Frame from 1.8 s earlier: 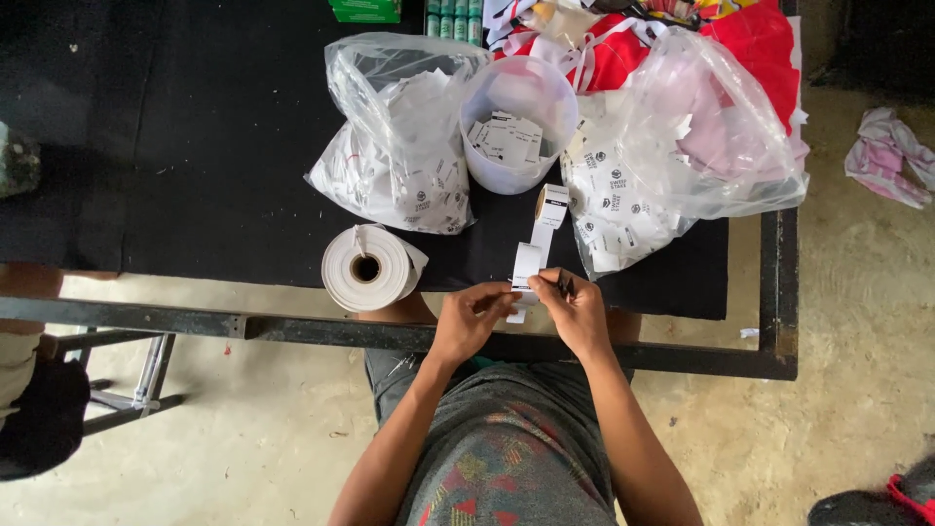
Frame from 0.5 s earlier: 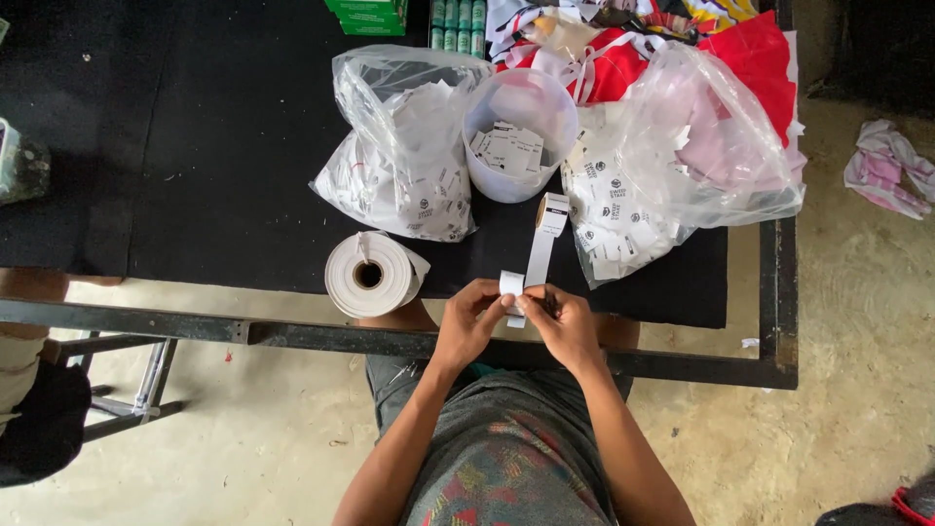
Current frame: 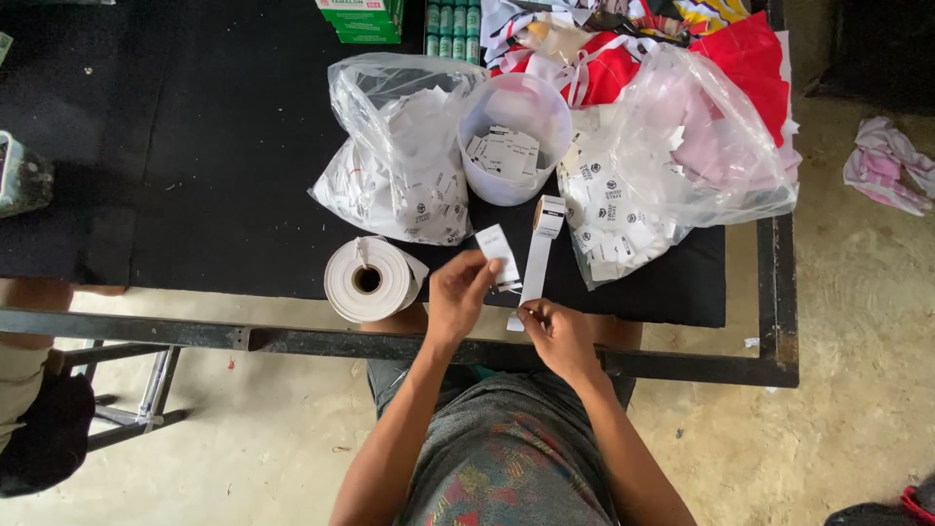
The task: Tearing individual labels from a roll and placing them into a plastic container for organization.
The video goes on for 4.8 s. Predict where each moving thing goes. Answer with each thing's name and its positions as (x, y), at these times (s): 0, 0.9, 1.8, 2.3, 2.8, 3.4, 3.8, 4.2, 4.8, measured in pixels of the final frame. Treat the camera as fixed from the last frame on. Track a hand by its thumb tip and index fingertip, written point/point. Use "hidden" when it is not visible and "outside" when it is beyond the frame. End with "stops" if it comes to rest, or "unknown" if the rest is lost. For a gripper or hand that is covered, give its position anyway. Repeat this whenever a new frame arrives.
left hand: (501, 262)/(502, 264) (514, 149)/(513, 144) (531, 118)/(526, 120) (507, 316)/(510, 315) (519, 336)/(523, 329) (500, 330)/(517, 311) (522, 318)/(520, 314) (516, 310)/(506, 316) (512, 312)/(501, 284)
right hand: (521, 315)/(521, 317) (516, 318)/(516, 319) (520, 315)/(519, 322) (543, 308)/(537, 321) (539, 308)/(534, 321) (532, 312)/(527, 302) (525, 323)/(524, 294) (523, 319)/(520, 322) (524, 311)/(526, 315)

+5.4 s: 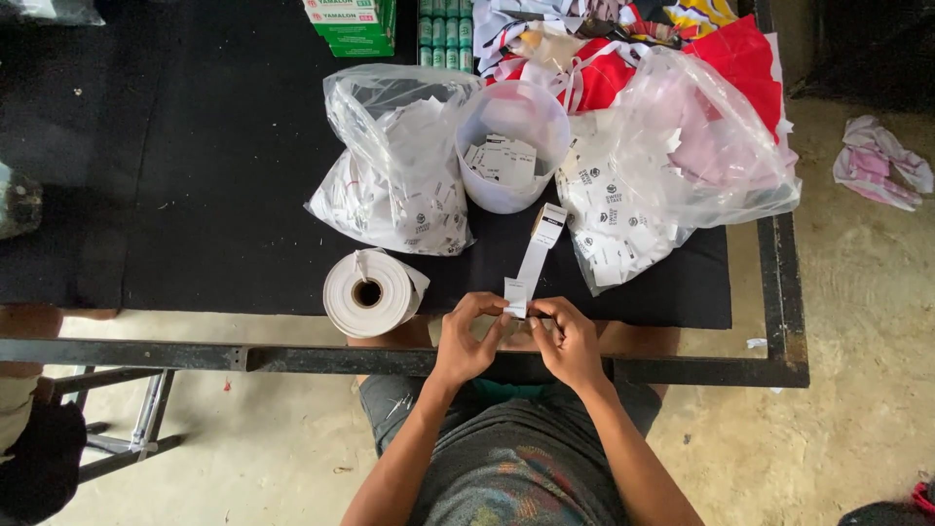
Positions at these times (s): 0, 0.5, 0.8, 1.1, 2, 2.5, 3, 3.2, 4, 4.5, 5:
white printed label strip on small roll: (529, 273) (526, 296) (519, 295) (526, 280) stops
left hand: (507, 316)/(507, 305) (500, 347)/(514, 339) (497, 342)/(506, 338) (494, 312)/(502, 309) (519, 336)/(513, 327) (517, 325)/(511, 318) (517, 326)/(513, 306) (517, 320)/(519, 312) (516, 316)/(522, 307) (513, 315)/(517, 312) (494, 307)/(504, 292)
right hand: (534, 314)/(527, 308) (540, 322)/(528, 292) (538, 317)/(530, 291) (550, 314)/(541, 295) (543, 314)/(542, 323) (534, 319)/(537, 320) (534, 322)/(530, 312) stops

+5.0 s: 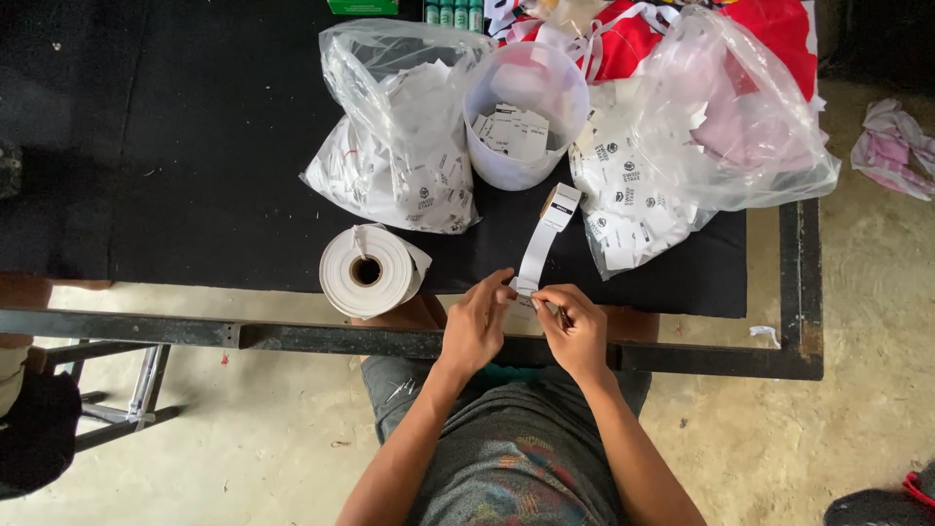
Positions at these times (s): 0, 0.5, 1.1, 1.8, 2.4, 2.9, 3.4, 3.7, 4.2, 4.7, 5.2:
left hand: (500, 290)/(511, 274) (518, 301)/(524, 295) (513, 303)/(522, 296) (513, 298)/(520, 294) (509, 295)/(514, 294) (517, 303)/(523, 301) (518, 302)/(521, 301) (519, 303)/(523, 301) (519, 305)/(521, 303) (496, 294)/(504, 293) (516, 300)/(522, 301)

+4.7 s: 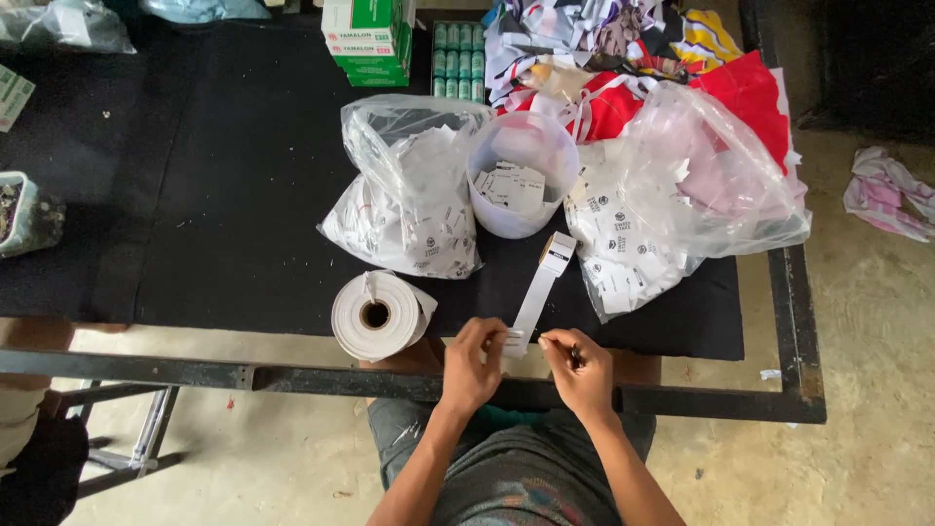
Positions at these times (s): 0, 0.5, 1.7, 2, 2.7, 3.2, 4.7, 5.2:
left hand: (499, 333)/(506, 332) (517, 340)/(523, 341) (523, 350)/(522, 347) stops

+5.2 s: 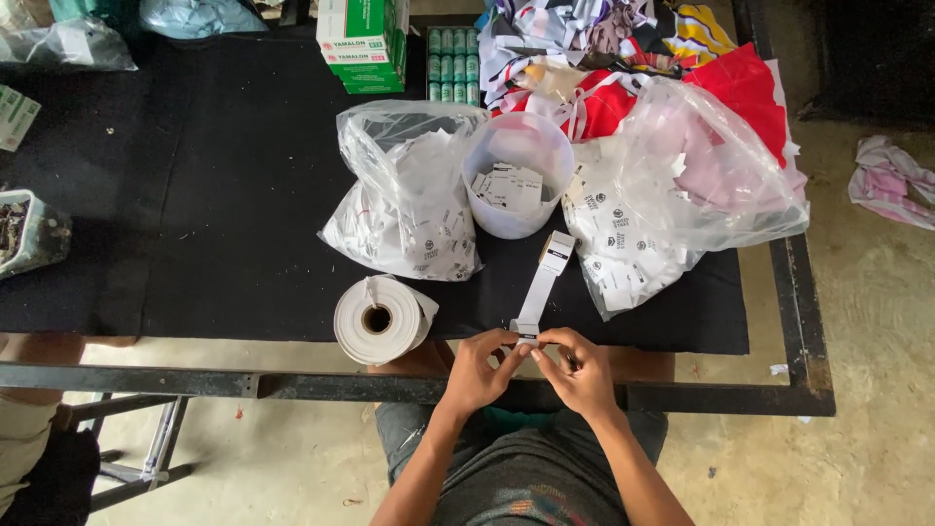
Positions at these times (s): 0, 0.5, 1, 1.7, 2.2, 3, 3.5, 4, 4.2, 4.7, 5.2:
small dark thread snips: (568, 358) (568, 359) (566, 359) (567, 357) (565, 355) (544, 351) (541, 349) (546, 350) (546, 351) (542, 350) (536, 348)
left hand: (529, 344)/(524, 343) (528, 347)/(520, 340) (525, 348)/(532, 344) (517, 343)/(522, 343) (519, 343)/(516, 338) (515, 337)/(516, 334) (511, 335)/(514, 328) (515, 340)/(512, 327) (515, 340)/(512, 327) (517, 337)/(521, 330) (512, 343)/(520, 330)
right hand: (536, 351)/(537, 341) (540, 346)/(534, 344) (542, 346)/(533, 348) (536, 343)/(535, 343) (536, 341)/(533, 345) (523, 353)/(522, 341) (520, 352)/(520, 340) (523, 355)/(520, 338) (522, 352)/(521, 339) (525, 348)/(518, 340) (530, 346)/(514, 335)

